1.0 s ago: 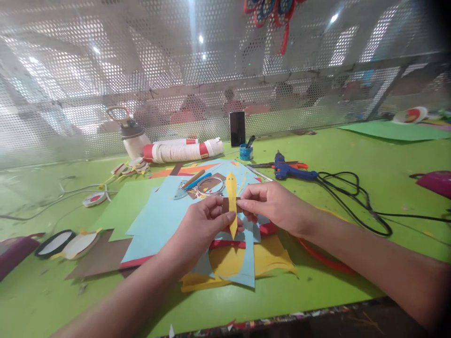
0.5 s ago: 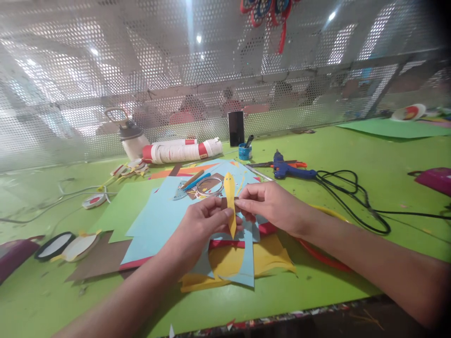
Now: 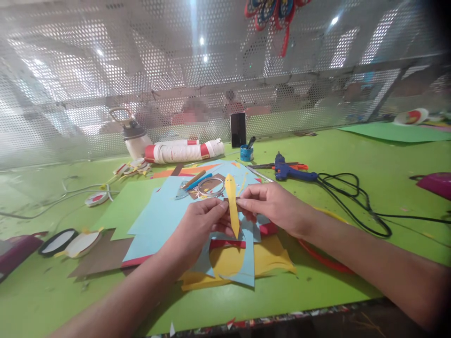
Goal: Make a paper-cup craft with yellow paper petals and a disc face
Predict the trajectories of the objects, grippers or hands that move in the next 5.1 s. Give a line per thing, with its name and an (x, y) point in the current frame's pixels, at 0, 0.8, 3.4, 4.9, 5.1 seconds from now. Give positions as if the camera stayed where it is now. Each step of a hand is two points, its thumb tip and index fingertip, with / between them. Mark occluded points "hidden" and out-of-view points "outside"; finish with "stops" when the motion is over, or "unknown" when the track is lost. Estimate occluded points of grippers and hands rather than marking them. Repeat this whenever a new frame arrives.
yellow paper body cutout with brown strip: (232, 204) (232, 202) (246, 186) (238, 193) (238, 193)
white disc with yellow paper petals: (82, 243) (82, 243) (140, 211) (236, 199) (236, 200)
left hand: (234, 202)/(238, 217) (231, 201)/(230, 219) (120, 213)/(115, 214) (235, 190)/(223, 189) (236, 192)/(224, 189)
right hand: (237, 203)/(244, 211) (236, 204)/(236, 208) (244, 186)/(250, 190) (240, 193)/(241, 198) (240, 194)/(244, 200)

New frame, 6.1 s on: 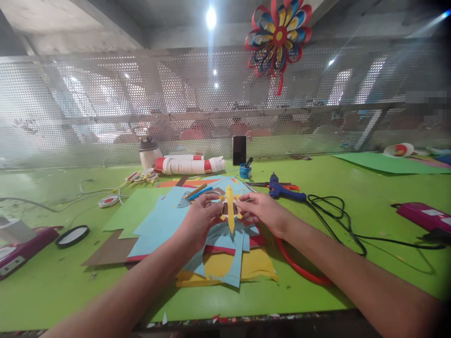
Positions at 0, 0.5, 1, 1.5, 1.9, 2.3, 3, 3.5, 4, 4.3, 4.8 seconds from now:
yellow paper body cutout with brown strip: (230, 207) (230, 210) (220, 201) (209, 196) (208, 197) (211, 199) (218, 205) (225, 210) (228, 210) (228, 214) (229, 209)
white disc with yellow paper petals: (230, 209) (230, 211) (220, 202) (210, 197) (210, 198) (212, 199) (219, 206) (226, 211) (228, 212) (228, 216) (229, 211)
left hand: (226, 205)/(220, 198) (234, 208)/(230, 207) (223, 201)/(223, 199) (210, 197)/(210, 197) (210, 197)/(210, 197) (212, 197)/(213, 198) (222, 203)/(221, 205) (228, 206)/(227, 210) (117, 204)/(111, 208) (116, 202)/(111, 201) (119, 201)/(109, 201)
right hand: (234, 203)/(237, 204) (232, 209)/(236, 207) (241, 194)/(245, 201) (245, 203)/(246, 206) (245, 202)/(246, 205) (246, 199)/(247, 203) (238, 199)/(242, 208) (233, 208)/(235, 216) (236, 210)/(239, 216) (235, 211)/(239, 219) (238, 209)/(241, 215)

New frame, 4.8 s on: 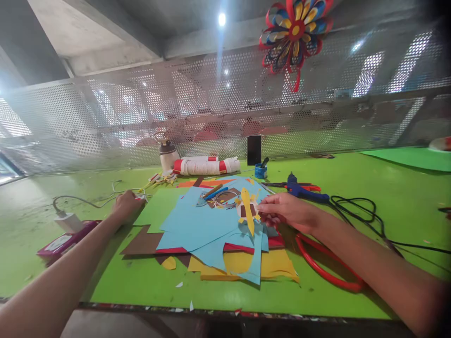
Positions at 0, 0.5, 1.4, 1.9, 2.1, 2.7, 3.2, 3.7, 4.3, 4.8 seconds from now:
yellow paper body cutout with brown strip: (247, 209) (249, 208) (245, 209) (242, 215) (239, 213) (212, 193) (220, 204) (231, 206) (233, 210) (234, 209)
white disc with yellow paper petals: (247, 211) (249, 210) (245, 210) (242, 216) (241, 215) (214, 194) (222, 204) (229, 216) stops
paper cup bottom with red hexagon pattern: (141, 198) hidden hidden (267, 228) (267, 228) (229, 221) (251, 194) (238, 210) (241, 210) (243, 210)
left hand: (145, 199)/(138, 200) (205, 203)/(197, 198) (236, 197)/(245, 201) (249, 216)/(250, 211) (243, 212)/(244, 209) (215, 194)/(216, 191) (224, 202)/(225, 201) (241, 208)/(237, 206) (240, 213)/(244, 203) (231, 207)/(240, 203)
right hand: (256, 209)/(259, 215) (256, 207)/(261, 213) (253, 208)/(256, 216) (249, 214)/(252, 221) (249, 209)/(253, 219) (230, 230)/(222, 205) (247, 203)/(248, 180) (244, 221)/(236, 194) (248, 219)/(237, 199) (249, 219)/(239, 199)

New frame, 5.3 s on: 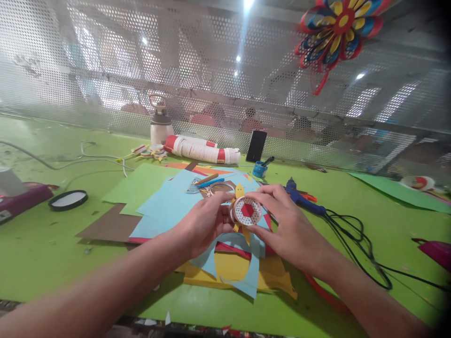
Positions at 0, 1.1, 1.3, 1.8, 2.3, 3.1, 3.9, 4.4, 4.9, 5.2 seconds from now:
yellow paper body cutout with brown strip: (240, 205) (239, 198) (239, 195) (238, 202) (239, 198) (240, 191) stops
white disc with yellow paper petals: (235, 216) (231, 209) (230, 206) (232, 208) hidden hidden hidden hidden hidden hidden
left hand: (236, 195)/(244, 202) (236, 191)/(247, 200) (232, 187)/(247, 196) (232, 188)/(244, 194) (249, 213)/(249, 194) (250, 208)/(244, 187) (251, 209)/(244, 185) (253, 213)/(248, 186) (249, 222)/(251, 188) (253, 222)/(251, 192)
right hand: (252, 222)/(244, 198) (251, 220)/(244, 196) (253, 219)/(246, 194) (256, 215)/(249, 190) (254, 219)/(242, 198) (244, 220)/(252, 191) stops

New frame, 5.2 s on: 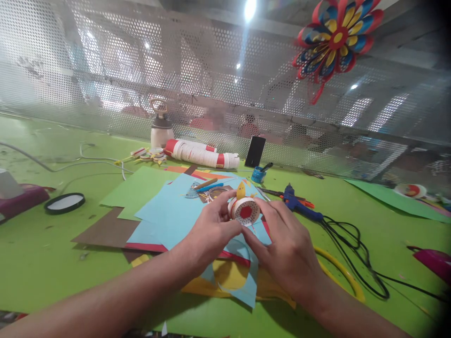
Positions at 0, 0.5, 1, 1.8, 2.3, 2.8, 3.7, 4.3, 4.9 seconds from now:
yellow paper body cutout with brown strip: (242, 195) (242, 195) (243, 194) (241, 195) (243, 194) (241, 196) (239, 198) (236, 211) (238, 216)
paper cup bottom with red hexagon pattern: (245, 211) (245, 211) (246, 211) (245, 212) (247, 211) (243, 214) (245, 213) (241, 217) (243, 220)
left hand: (252, 229)/(251, 198) (253, 228)/(251, 199) (254, 228)/(250, 195) (249, 208)/(246, 194) (252, 206)/(254, 202) unknown
right hand: (244, 226)/(253, 199) (245, 226)/(253, 198) (246, 226)/(255, 197) (243, 227)/(254, 200) (246, 226)/(255, 198) (243, 230)/(250, 202) (243, 226)/(250, 200) (244, 224)/(242, 207) (243, 230)/(242, 212)

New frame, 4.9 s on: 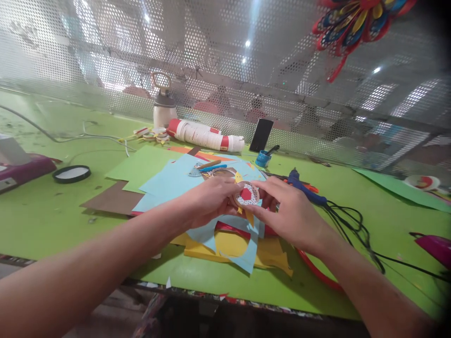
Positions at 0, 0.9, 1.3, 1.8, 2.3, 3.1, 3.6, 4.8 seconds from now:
yellow paper body cutout with brown strip: (241, 189) (246, 200) (245, 199) (245, 199) (246, 164) (241, 160) (239, 162) (240, 175)
white disc with yellow paper petals: hidden (242, 205) (241, 204) (242, 205) (250, 188) (255, 187) (259, 186) (251, 191)
paper cup bottom with red hexagon pattern: (247, 194) (249, 196) (247, 196) (246, 197) (253, 179) (259, 176) (254, 174) (253, 179)
left hand: (253, 185)/(245, 197) (249, 188)/(259, 198) (249, 189)/(257, 199) (253, 193)/(251, 201) (255, 172)/(260, 172) (254, 177)/(259, 178) (257, 172)/(259, 174) (253, 171)/(260, 178)
right hand: (245, 204)/(245, 188) (248, 204)/(246, 188) (248, 203)/(246, 187) (254, 193)/(246, 184) (266, 177)/(255, 175) (274, 184)/(267, 177) (276, 175)/(257, 173) (265, 182)/(263, 167)

